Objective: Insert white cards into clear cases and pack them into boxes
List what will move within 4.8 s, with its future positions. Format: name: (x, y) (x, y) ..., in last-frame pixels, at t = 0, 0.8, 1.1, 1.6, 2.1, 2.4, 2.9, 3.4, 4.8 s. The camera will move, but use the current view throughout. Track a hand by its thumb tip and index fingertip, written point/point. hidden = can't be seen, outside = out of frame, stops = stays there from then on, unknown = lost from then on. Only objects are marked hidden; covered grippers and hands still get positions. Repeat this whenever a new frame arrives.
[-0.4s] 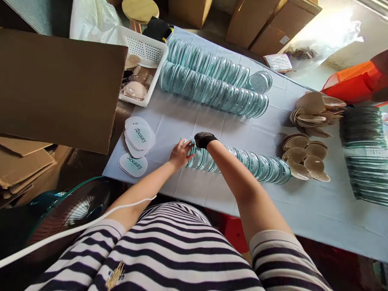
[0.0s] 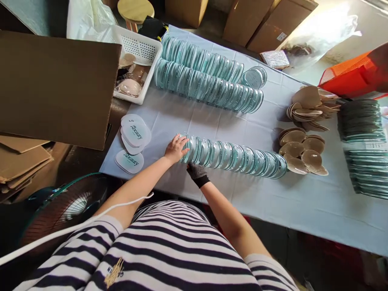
left hand: (188, 148)/(189, 140) (197, 156)/(200, 144) (197, 156)/(199, 144) (208, 162)/(212, 148) (208, 163)/(212, 149) (207, 163)/(210, 148) (218, 166)/(222, 153) unknown
right hand: (188, 165)/(188, 165) (204, 146)/(203, 146) (197, 169)/(196, 169) (214, 148)/(214, 145) (213, 162)/(212, 161) (206, 175)/(202, 175) (223, 149)/(221, 146) (218, 175)/(215, 175) (244, 166)/(240, 165)

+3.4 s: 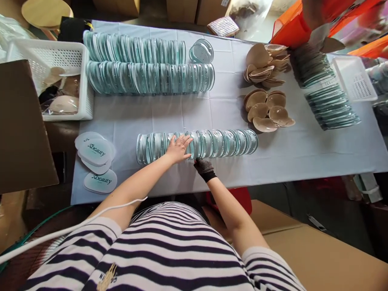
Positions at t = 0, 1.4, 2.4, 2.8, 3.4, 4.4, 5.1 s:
right hand: (196, 161)/(195, 162) (215, 144)/(213, 144) (220, 157)/(216, 155) (225, 140)/(222, 135) (228, 151)/(225, 151) (234, 139)/(232, 136) (248, 139)/(246, 136)

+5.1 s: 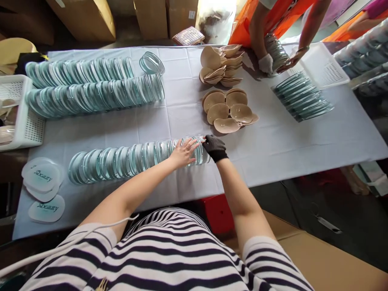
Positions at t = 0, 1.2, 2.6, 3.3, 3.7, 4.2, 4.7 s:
loose pile of white oval cards: (43, 178) (43, 178) (43, 178) (43, 178) (43, 178) (38, 176) (54, 169)
left hand: (194, 160)/(198, 146) (143, 146)/(144, 136) (125, 158)/(126, 149) (102, 161)/(106, 151) (105, 162)/(106, 151) (34, 193)/(36, 190) (63, 179)/(60, 175)
right hand: (202, 143)/(203, 141) (167, 181)/(167, 177) (128, 179)/(134, 179) (116, 181)/(121, 182) unknown

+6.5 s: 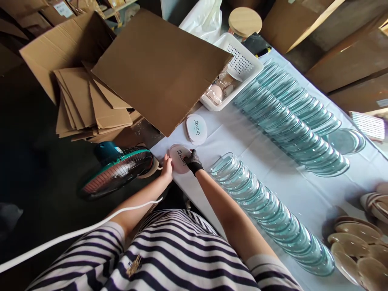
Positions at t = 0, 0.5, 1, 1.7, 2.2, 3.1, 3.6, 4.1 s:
stack of white oval cards: (179, 158) (179, 168) (186, 170) (225, 198) (281, 270) (299, 288) (291, 261) (304, 251)
right hand: (184, 158)/(187, 152) (181, 173)/(179, 162) (187, 170)/(190, 161) (241, 204)/(231, 197) (297, 290)/(282, 271) outside/(299, 279) (310, 284)/(299, 262) outside/(307, 282)

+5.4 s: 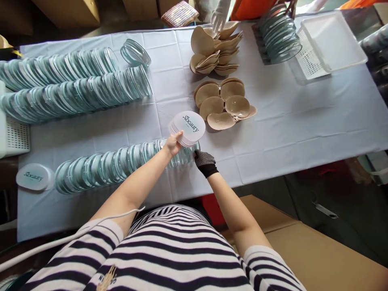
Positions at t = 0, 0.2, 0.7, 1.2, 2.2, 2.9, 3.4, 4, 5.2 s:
stack of white oval cards: (187, 129) (187, 129) (179, 141) (175, 129) (175, 131) (163, 142) (162, 132) (160, 133) (145, 134)
white oval logo card: hidden hidden (187, 135) (191, 169) hidden hidden hidden hidden hidden
white oval logo card: hidden hidden hidden hidden hidden (184, 139) (176, 164) (176, 158) hidden
left hand: (183, 131)/(184, 126) (184, 131)/(184, 127) (181, 143)/(180, 138) (171, 131)/(170, 126) (173, 134)/(173, 129) (167, 144)/(166, 141) (158, 135)/(158, 130) (158, 137)/(158, 132) (142, 136)/(142, 131)
right hand: (194, 156)/(193, 156) (190, 159)/(191, 160) (195, 145)/(198, 135) (196, 180)/(197, 175) (180, 159)/(178, 156) (184, 151)/(184, 145) (177, 178)/(180, 172) (173, 166)/(174, 166) (168, 186)/(171, 179)

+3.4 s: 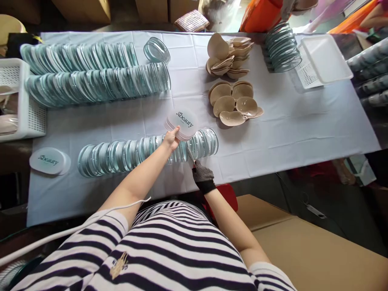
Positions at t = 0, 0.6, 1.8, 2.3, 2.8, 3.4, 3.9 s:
stack of white oval cards: (182, 124) (181, 124) (166, 124) (166, 126) (166, 126) (157, 135) (152, 130)
white oval logo card: hidden hidden (183, 164) (180, 153) hidden hidden hidden
white oval logo card: hidden hidden hidden hidden hidden (166, 133) (170, 163)
left hand: (179, 126)/(178, 122) (178, 127)/(178, 123) (163, 126)/(163, 122) (165, 128)/(164, 123) (165, 129)/(163, 125) (161, 138)/(159, 134) (151, 132)/(149, 127)
right hand: (193, 167)/(195, 163) (189, 157)/(188, 157) (185, 175)/(186, 169) (180, 159)/(180, 160) (170, 158)/(172, 162) (171, 141)/(171, 136) (174, 175)/(176, 172)

